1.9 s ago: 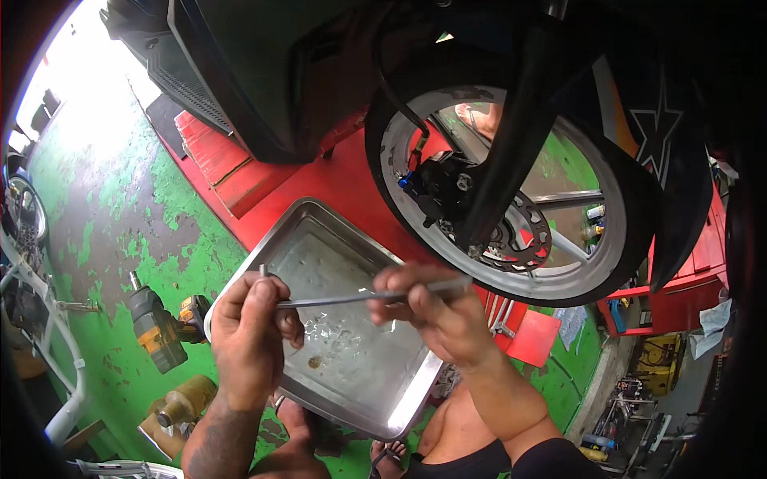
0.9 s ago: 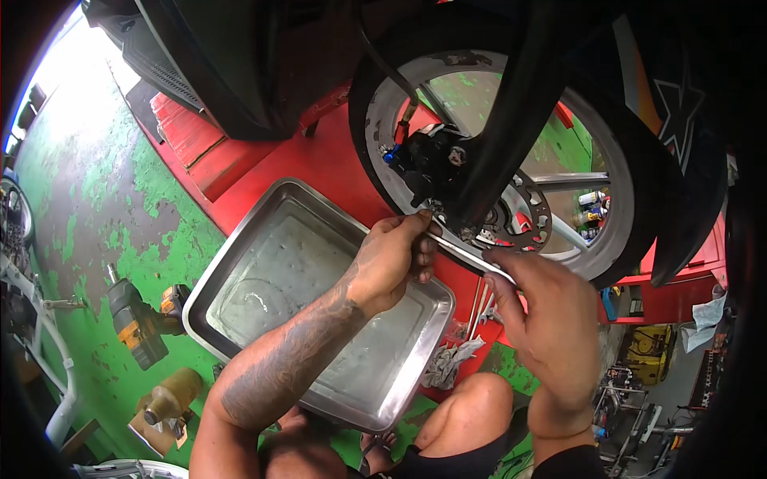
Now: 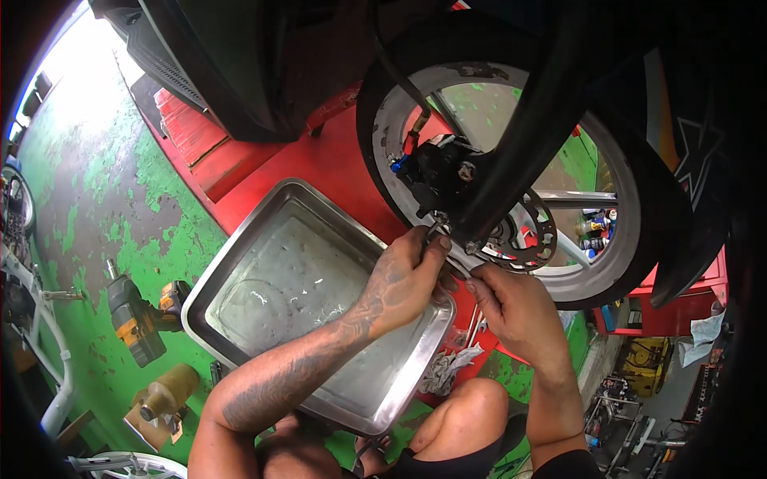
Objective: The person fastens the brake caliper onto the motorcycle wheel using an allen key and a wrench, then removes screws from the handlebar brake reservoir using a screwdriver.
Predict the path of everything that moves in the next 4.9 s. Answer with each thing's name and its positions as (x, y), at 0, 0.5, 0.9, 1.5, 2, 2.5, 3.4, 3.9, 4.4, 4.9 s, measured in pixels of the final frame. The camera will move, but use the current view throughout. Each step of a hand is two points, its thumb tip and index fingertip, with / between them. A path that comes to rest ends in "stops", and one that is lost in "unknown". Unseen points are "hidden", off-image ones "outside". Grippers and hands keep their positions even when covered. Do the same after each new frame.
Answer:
long silver allen key: (458, 266) (456, 269) (454, 270) (457, 268) (449, 282) (475, 243) (481, 249) (482, 248) (467, 244) (464, 247)
left hand: (446, 237)/(448, 250) (446, 240)/(444, 244) (445, 244)/(439, 249) (444, 237)/(449, 246) (424, 237)/(438, 258) (453, 181)/(461, 225) (465, 182)/(452, 206) (469, 195)/(452, 219) (459, 205)/(437, 210) (457, 197)/(435, 205)
right hand: (472, 285)/(480, 284) (466, 287)/(471, 286) (461, 287)/(465, 286) (468, 292)/(477, 291) (472, 305)/(476, 303) (496, 276)/(494, 278) (488, 282)/(501, 279) (479, 267)/(488, 265) (456, 254)/(456, 266) (458, 261)/(457, 256)

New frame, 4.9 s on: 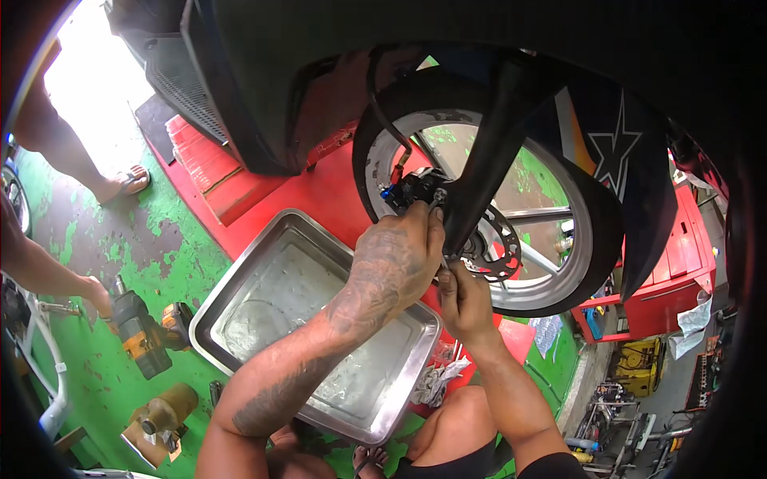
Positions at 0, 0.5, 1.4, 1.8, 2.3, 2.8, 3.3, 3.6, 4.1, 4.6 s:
long silver allen key: (443, 260) (447, 271) (465, 240) (460, 239) (470, 249) (457, 247) (455, 250) (453, 253) (451, 257) (472, 253)
left hand: (435, 219)/(418, 227) (433, 230)/(418, 241) (441, 197)/(443, 240) (431, 200)/(445, 234) (439, 202)/(450, 236) (445, 209)/(447, 241) (447, 213)/(445, 244) (447, 216)/(442, 246) (446, 220)/(436, 246) (458, 208)/(463, 243)
right hand: (439, 273)/(438, 269) (454, 294)/(453, 296) (490, 263)/(489, 258) (483, 251)/(485, 272) (476, 265)/(473, 262) (466, 265)/(476, 272) (464, 267)/(469, 270) (461, 269)/(465, 271) (455, 271)/(462, 278) (482, 277)/(491, 287)

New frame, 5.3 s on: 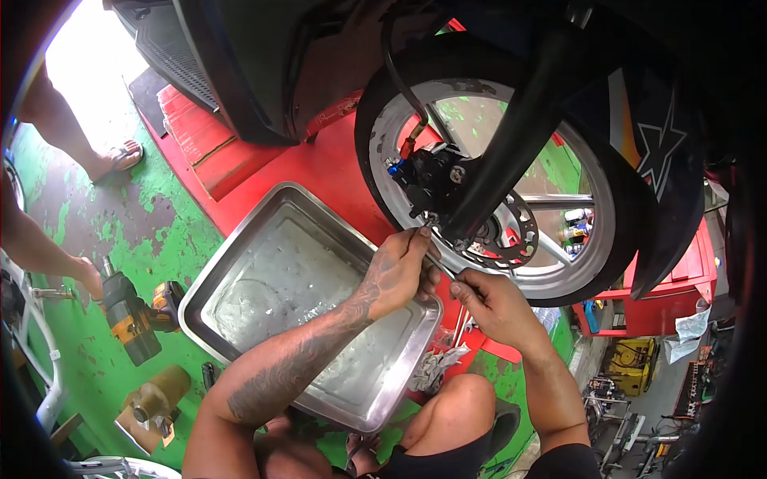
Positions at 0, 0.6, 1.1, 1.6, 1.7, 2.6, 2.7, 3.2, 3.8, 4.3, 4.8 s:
long silver allen key: (443, 267) (438, 262) (429, 253) (431, 257) (431, 255) (456, 274) (466, 291) (494, 341) (500, 372) outside outside
left hand: (425, 227)/(432, 258) (428, 223)/(431, 255) (432, 217)/(429, 249) (433, 227)/(424, 251) (432, 226)/(421, 249) (432, 237)/(430, 253) (420, 259)/(420, 253) (435, 232)/(414, 265) (455, 452)/(431, 447) (426, 434)/(419, 419) (404, 451)/(395, 428)
right hand: (455, 288)/(463, 294) (468, 280)/(475, 280) (450, 280)/(456, 292) (450, 283)/(456, 286) (448, 283)/(452, 285) (452, 285)/(457, 287) (455, 286)/(463, 289) (462, 291)/(465, 291) (475, 324)/(472, 321) (447, 388)/(438, 382) (415, 409)/(406, 401)

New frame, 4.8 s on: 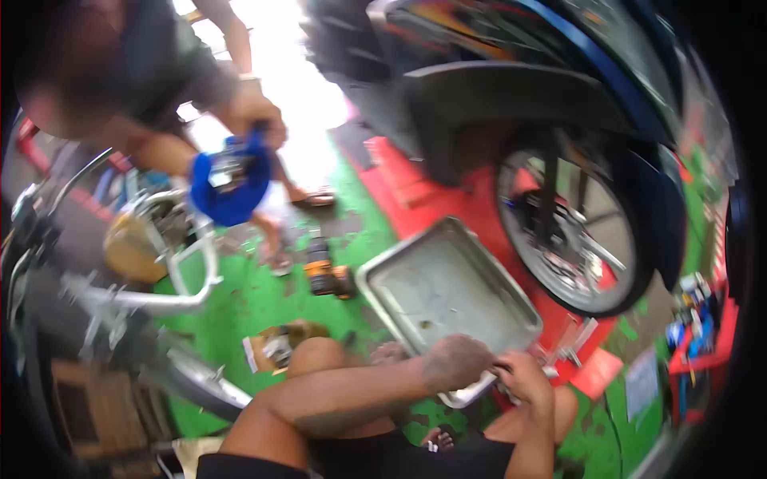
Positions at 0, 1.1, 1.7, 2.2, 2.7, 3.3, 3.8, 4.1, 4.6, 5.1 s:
long silver allen key: (494, 365) (510, 381) (561, 336) stops
crumpled grey rag: (524, 379) (524, 379) (524, 379) (514, 382) (568, 386) (586, 375) (597, 368) (564, 358) (507, 371) (507, 349)
stainless steel tray: (448, 305) (448, 305) (448, 305) (448, 305) (448, 305) (448, 305) (448, 305) (448, 305) (448, 305) (460, 293)
left hand: (474, 381)/(476, 363) (494, 358)/(489, 338) (499, 348)/(496, 328) (499, 344)/(495, 325) (586, 374)/(610, 354) (547, 431)/(591, 386) (557, 408)/(569, 391) (573, 379)/(575, 375) (540, 275)/(540, 248) (526, 307)/(529, 285)
right hand: (495, 371)/(491, 365) (509, 379)/(515, 378) (560, 341)/(563, 339) (511, 391)/(524, 379) (568, 382)/(577, 343) (579, 330)/(575, 313) (635, 364)/(621, 344) (585, 363)/(560, 359) (500, 367)/(511, 369) (501, 347)/(506, 348)

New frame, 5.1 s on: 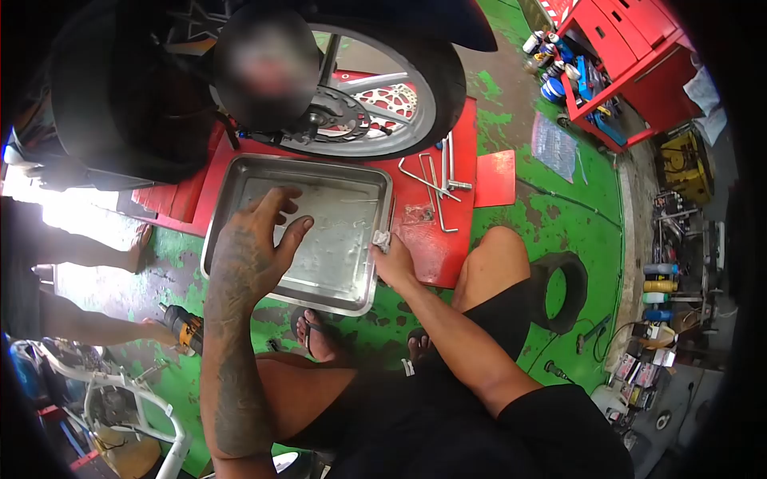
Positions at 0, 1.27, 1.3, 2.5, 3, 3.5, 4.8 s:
crumpled grey rag: (381, 239) (470, 171) (471, 170) (360, 197) (452, 87) outside outside
metal socket wrench: hidden (473, 159) (473, 158) hidden (468, 180) stops
left hand: (306, 221)/(293, 196) (335, 246)/(324, 219) (334, 247)/(323, 221) (413, 192)/(427, 190) (162, 123)/(168, 121) (158, 96)/(164, 86) (168, 102)/(171, 82)
right hand: (372, 244)/(380, 239) (475, 176)/(476, 166) (475, 174)/(478, 163) (443, 174)/(428, 170) (468, 85)/(509, 57) (393, 16)/outside (389, 15)/outside

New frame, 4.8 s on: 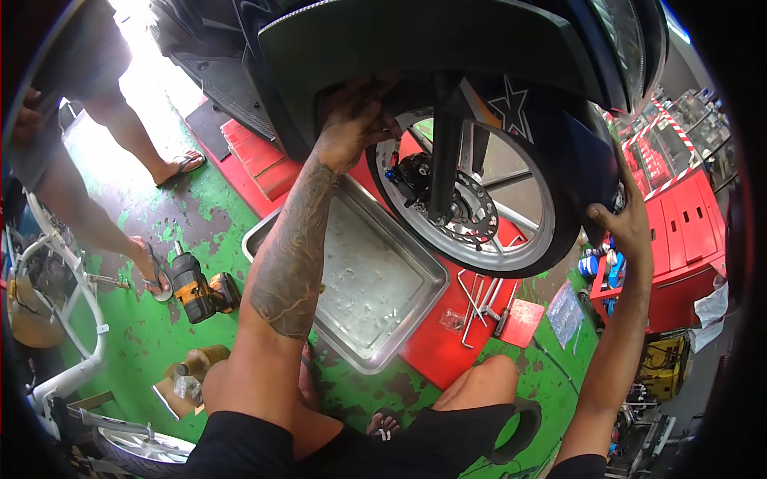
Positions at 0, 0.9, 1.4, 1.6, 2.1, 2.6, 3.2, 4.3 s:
crumpled grey rag: (620, 198) (618, 200) (629, 253) (486, 337) (475, 335) (446, 354) (454, 353) (454, 353)
left hand: (379, 100)/(386, 83) (382, 89)/(394, 81) (376, 134)/(370, 147) (372, 216)/(359, 197) (499, 393)/(508, 342) (368, 182)/(374, 171) (394, 173)/(401, 161) (394, 170)/(401, 163)
right hand: (586, 212)/(614, 141) (586, 211)/(615, 144) (600, 238)/(638, 211) (489, 344)/(495, 321) (495, 325)/(471, 315) (451, 342)/(465, 332) (538, 234)/(580, 217) unknown

